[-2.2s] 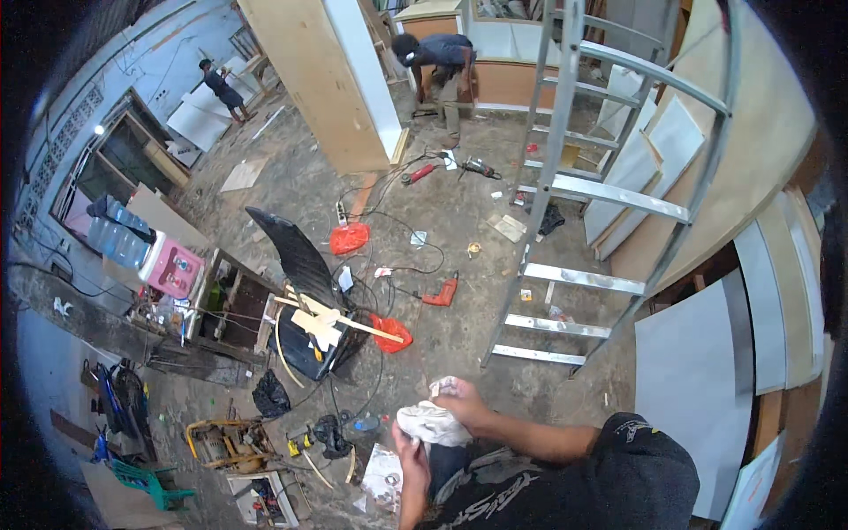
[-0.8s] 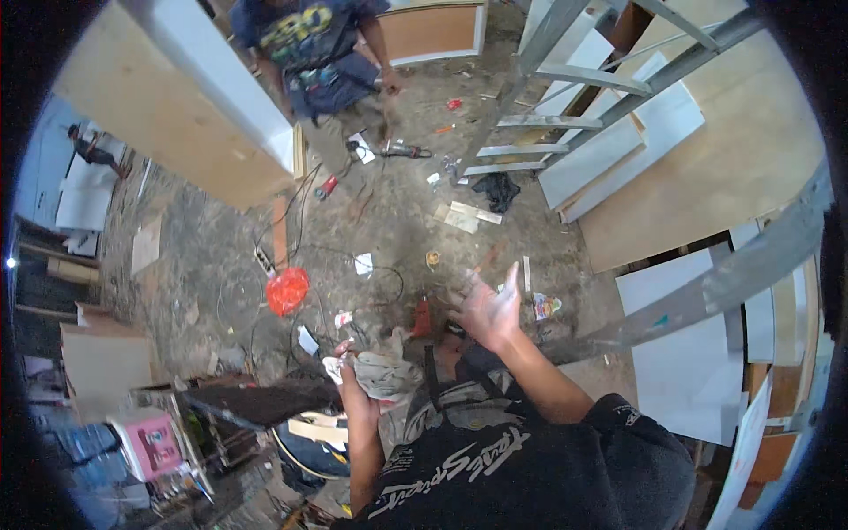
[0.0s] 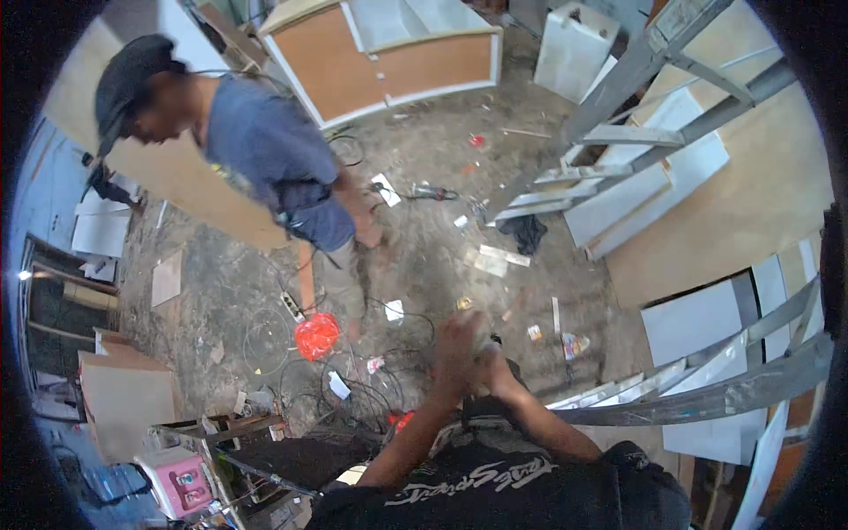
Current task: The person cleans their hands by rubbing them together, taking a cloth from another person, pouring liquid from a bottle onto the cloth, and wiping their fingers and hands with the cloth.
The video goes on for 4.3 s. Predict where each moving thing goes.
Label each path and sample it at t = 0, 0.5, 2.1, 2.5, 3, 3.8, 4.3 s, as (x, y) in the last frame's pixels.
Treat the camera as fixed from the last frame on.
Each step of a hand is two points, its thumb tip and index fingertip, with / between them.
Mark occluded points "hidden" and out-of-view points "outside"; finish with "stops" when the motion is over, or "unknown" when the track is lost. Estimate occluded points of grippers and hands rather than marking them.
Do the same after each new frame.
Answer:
dirty white cloth rag: (474, 347) (419, 314) (264, 189) (286, 186) (320, 129) (378, 35) (353, 22)
left hand: (491, 342)/(481, 316) (365, 274)/(384, 280) (226, 183)/(243, 160) (252, 178)/(267, 161) (289, 117)/(308, 106) (374, 37)/(378, 40) (352, 14)/(364, 17)
right hand: (476, 357)/(470, 363) (438, 301)/(439, 297) (471, 81)/(472, 69) (497, 144)/(503, 146) (458, 151)/(467, 168) (378, 25)/(381, 34) (343, 17)/(331, 25)

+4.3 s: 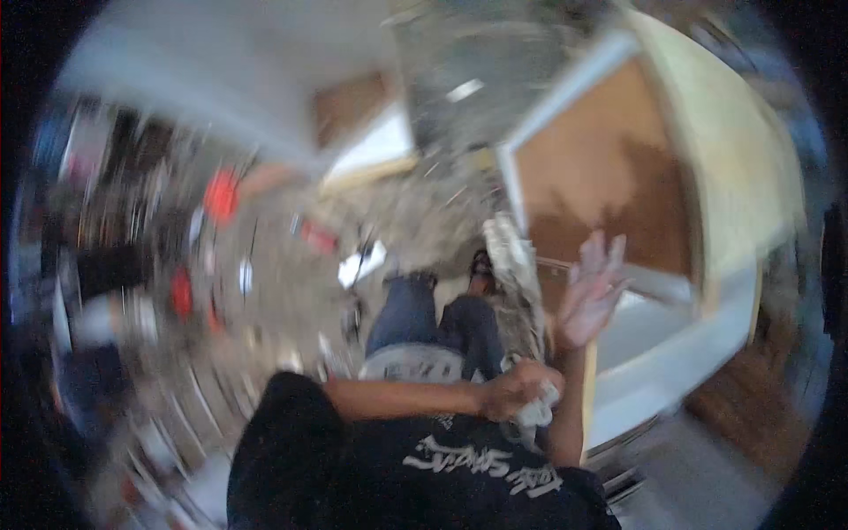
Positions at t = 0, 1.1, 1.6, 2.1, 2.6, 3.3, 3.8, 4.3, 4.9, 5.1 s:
dirty white cloth rag: (527, 358) (442, 392) (445, 391) (423, 402) hidden hidden (426, 83) (377, 51) outside outside
orange utility knife: (385, 367) (385, 367) (404, 400) hidden hidden hidden hidden hidden hidden hidden
left hand: (537, 380)/(549, 382) (438, 405)/(445, 389) (439, 405)/(440, 389) (402, 402)/(411, 393) (420, 313)/(432, 310) (380, 217)/(390, 218) (413, 59)/(416, 76) (371, 33)/(392, 38) outside outside
right hand: (625, 286)/(611, 243) (392, 367)/(400, 361) (422, 371)/(413, 370) (546, 329)/(546, 322) (706, 273)/(715, 265) (714, 211)/(726, 214) (631, 48)/(640, 41) outside outside outside

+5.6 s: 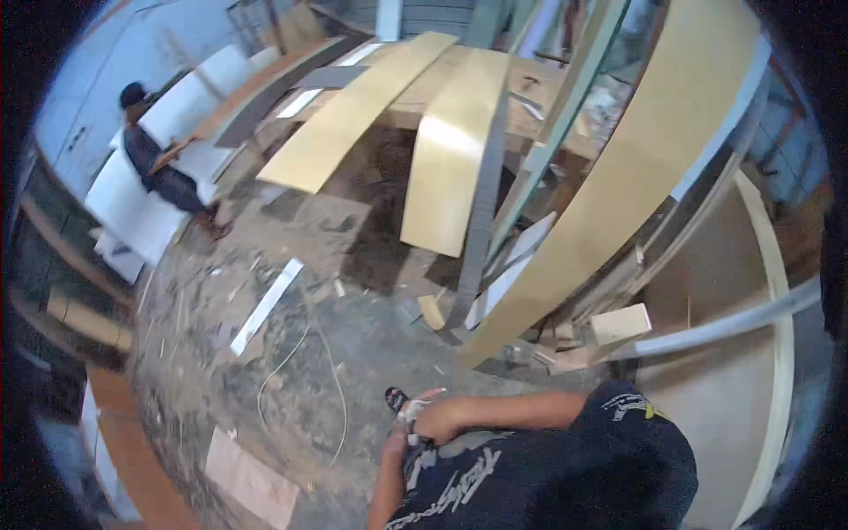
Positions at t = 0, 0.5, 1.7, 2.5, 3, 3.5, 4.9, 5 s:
dirty white cloth rag: (415, 421) (365, 310) (377, 470) outside outside hidden hidden hidden
left hand: (416, 416)/(447, 402) (350, 295)/(373, 298) (380, 467)/(377, 469) outside outside outside unknown
right hand: (441, 448)/(437, 436) (368, 348)/(374, 334) (353, 468)/(392, 471) outside outside unknown

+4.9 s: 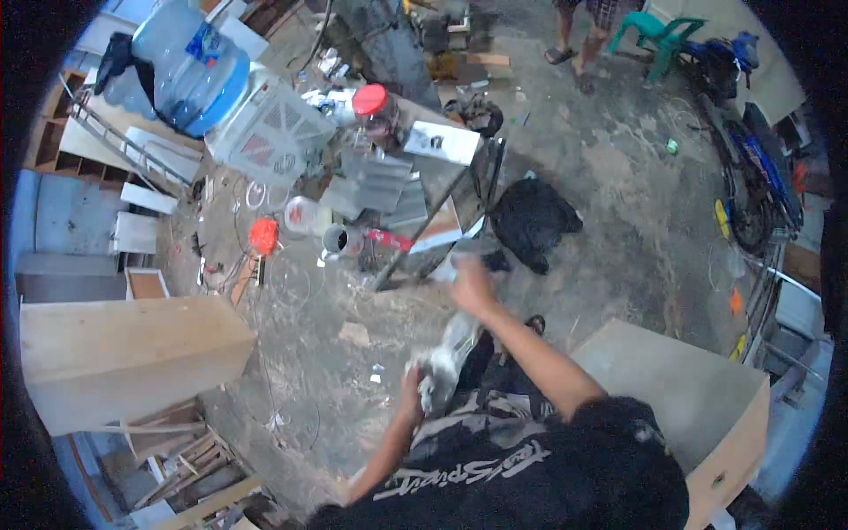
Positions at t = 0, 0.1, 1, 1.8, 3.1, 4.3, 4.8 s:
dirty white cloth rag: (441, 364) (436, 368) (421, 366) (433, 325) (332, 319) (746, 136) (701, 64)
red box cutter: (388, 240) (388, 240) (381, 252) (491, 143) (536, 90) hidden hidden
left hand: (415, 362)/(432, 361) (399, 376)/(421, 374) (380, 364)/(401, 359) (395, 314)/(414, 308) (247, 342)/(241, 339) (740, 116)/(736, 121) (699, 30)/(699, 34)
right hand: (456, 278)/(462, 262) (423, 275)/(426, 260) (403, 264)/(406, 261) (486, 155)/(488, 167) (467, 307)/(462, 292) (709, 245)/(708, 252) (710, 109)/(708, 102)

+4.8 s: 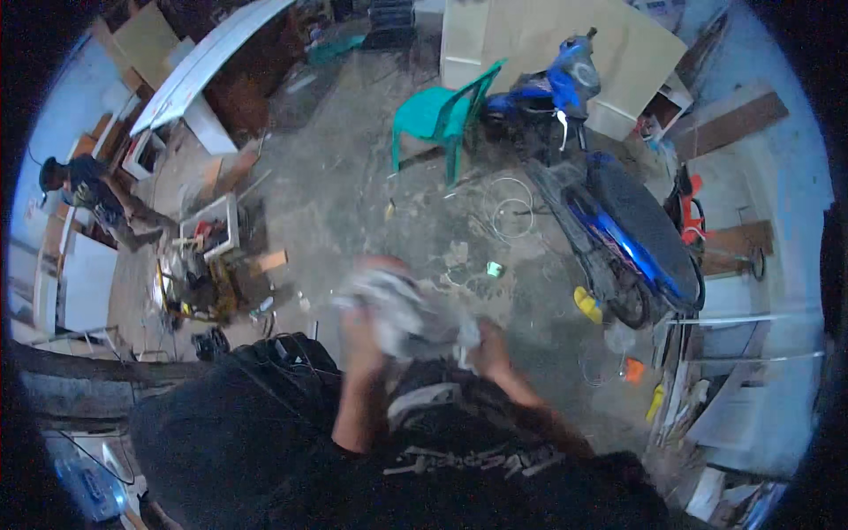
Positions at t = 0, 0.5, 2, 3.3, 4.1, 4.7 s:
dirty white cloth rag: (404, 315) (288, 163) (174, 119) (91, 221) (123, 251) (155, 253)
clear plastic bottle with blue cap: hidden hidden (138, 328) (138, 328) (138, 328) (150, 341)
left hand: (344, 304)/(365, 279) (245, 170)/(270, 146) (163, 127)/(175, 124) (86, 224)/(89, 229) (123, 249)/(125, 248) (149, 243)/(155, 243)
right hand: (458, 351)/(459, 325) (436, 98)/(382, 107) (177, 114)/(173, 117) (92, 219)/(94, 224) (121, 309)/(121, 316) (154, 333)/(151, 343)

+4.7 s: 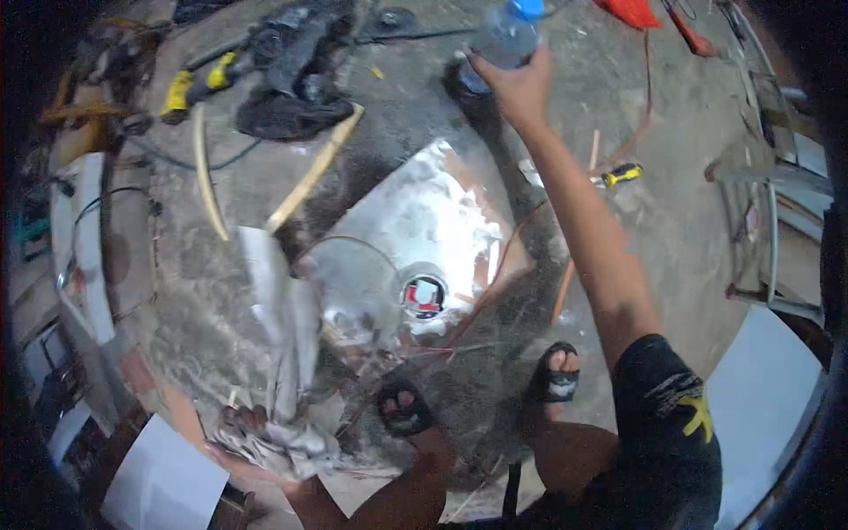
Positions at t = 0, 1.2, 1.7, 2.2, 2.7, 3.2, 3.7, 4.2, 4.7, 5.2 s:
dirty white cloth rag: (281, 417) (274, 324) (291, 394) (287, 331) (367, 304) (325, 309) (353, 355) (362, 354) stops
clear plastic bottle with blue cap: (504, 42) (438, 209) (419, 301) (443, 295) (438, 301) (438, 294) (424, 310) (434, 305) (447, 302) (456, 308)
left hand: (216, 457)/(202, 427) (182, 367)/(168, 282) (175, 445)/(202, 276) (181, 316)/(233, 264) (360, 311)/(312, 283) (271, 310)/(282, 282) (334, 346)/(335, 304) (342, 354)/(341, 299) (343, 352)/(330, 289) (331, 355)/(323, 290)
right hand: (464, 67)/(510, 39) (414, 287)/(444, 177) (444, 335)/(414, 276) (467, 327)/(436, 275) (456, 326)/(427, 278) (458, 322)/(425, 276) (454, 334)/(415, 290) (476, 319)/(421, 282) (492, 305)/(434, 278) (505, 298)/(444, 281)

